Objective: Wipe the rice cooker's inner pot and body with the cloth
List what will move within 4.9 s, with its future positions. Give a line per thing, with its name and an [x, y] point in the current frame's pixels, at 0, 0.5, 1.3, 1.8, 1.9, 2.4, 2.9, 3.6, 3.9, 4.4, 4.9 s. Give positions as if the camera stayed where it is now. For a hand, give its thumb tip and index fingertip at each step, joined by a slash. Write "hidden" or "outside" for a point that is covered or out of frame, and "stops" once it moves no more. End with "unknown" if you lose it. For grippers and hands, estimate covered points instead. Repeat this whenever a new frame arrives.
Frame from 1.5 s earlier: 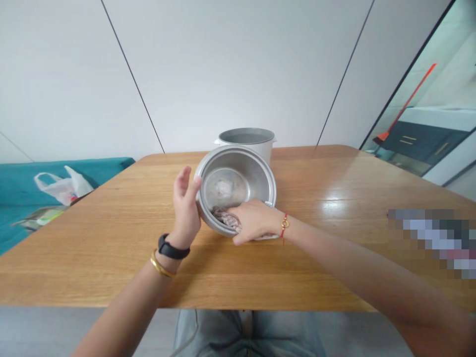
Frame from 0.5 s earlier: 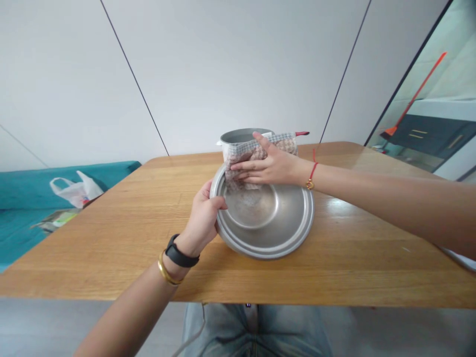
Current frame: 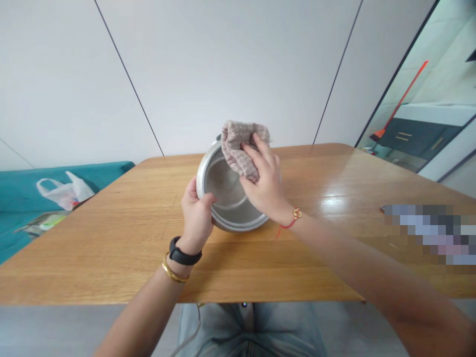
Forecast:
silver metal inner pot: [232, 188] [254, 188] [233, 171] [235, 182] [235, 182] [229, 156] [235, 163] [238, 181] [224, 160] [219, 161] [225, 182]
checkered cloth: [242, 145] [232, 166] [215, 204] [259, 176] [262, 169] [276, 177] [295, 170] [261, 131] [285, 171] [243, 182] [204, 169]
left hand: [217, 197]/[212, 176] [225, 201]/[217, 177] [212, 181]/[204, 175] [218, 187]/[212, 171] [220, 188]/[213, 171] [211, 177]/[200, 159] [223, 192]/[220, 195] [216, 184]/[208, 203] [174, 168]/[192, 162] [196, 174]/[209, 171] [181, 181]/[211, 174]

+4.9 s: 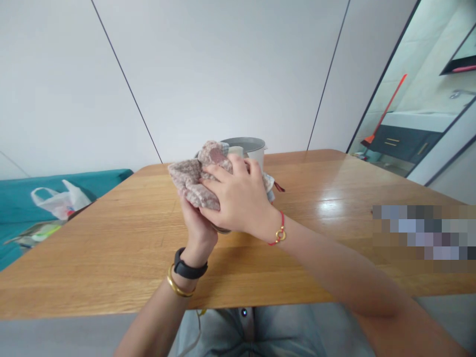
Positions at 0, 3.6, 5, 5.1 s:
silver metal inner pot: [223, 188] [304, 164] stops
white rice cooker body: [247, 151] hidden [237, 174] [238, 173]
checkered cloth: [204, 177] [257, 228] [250, 193] [262, 170]
right hand: [197, 207]/[200, 185] [251, 246]/[244, 219] [249, 196]/[248, 198] [250, 181]/[247, 185]

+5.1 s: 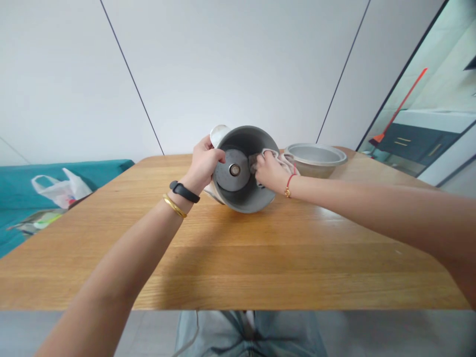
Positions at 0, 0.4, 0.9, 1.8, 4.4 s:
white rice cooker body: [245, 169] [248, 168] [257, 174] [252, 173] [246, 172]
checkered cloth: [271, 166] [269, 167] [265, 165] [257, 163] [238, 187]
left hand: [225, 159]/[223, 149] [227, 162]/[229, 145] [240, 154]/[235, 143] [229, 167]/[228, 146] [227, 158]/[221, 163]

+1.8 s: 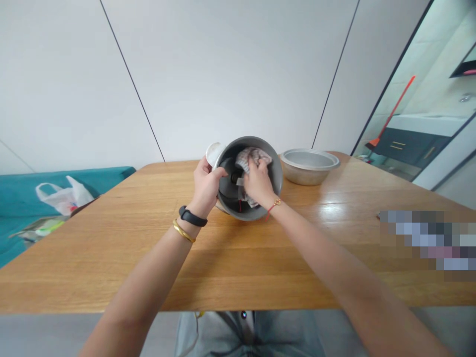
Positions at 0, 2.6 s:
checkered cloth: [253, 169] [236, 191]
left hand: [226, 173]/[225, 154] [224, 164]/[219, 169]
right hand: [247, 179]/[246, 160] [228, 208]/[219, 201]

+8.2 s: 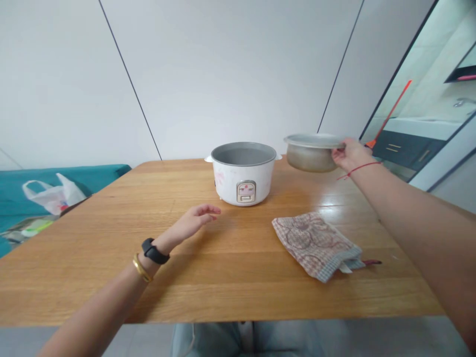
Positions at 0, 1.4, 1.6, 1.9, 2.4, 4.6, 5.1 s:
silver metal inner pot: hidden [279, 146] [304, 143] [310, 142] [309, 142] [322, 140] [322, 140]
white rice cooker body: [243, 175] [278, 166] [301, 162] [306, 161] [306, 161] [317, 159] [317, 159]
checkered cloth: [317, 245] [317, 245] [317, 245] [317, 245] [317, 245] [336, 197] [334, 199]
left hand: [217, 218]/[222, 214] [245, 163]/[250, 162] [267, 163]/[273, 166] [237, 192]/[240, 193] unknown

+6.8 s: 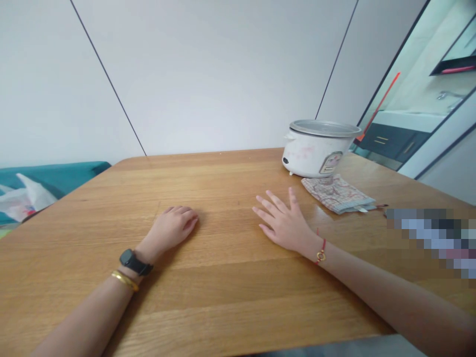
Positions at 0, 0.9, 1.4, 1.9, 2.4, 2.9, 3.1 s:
left hand: [195, 219]/[195, 222] [208, 232]/[211, 215] [209, 232]/[211, 220] stops
right hand: [261, 223]/[255, 209] [263, 228]/[254, 223] [261, 232]/[254, 223] [260, 236]/[251, 220] [260, 236]/[249, 216] stops

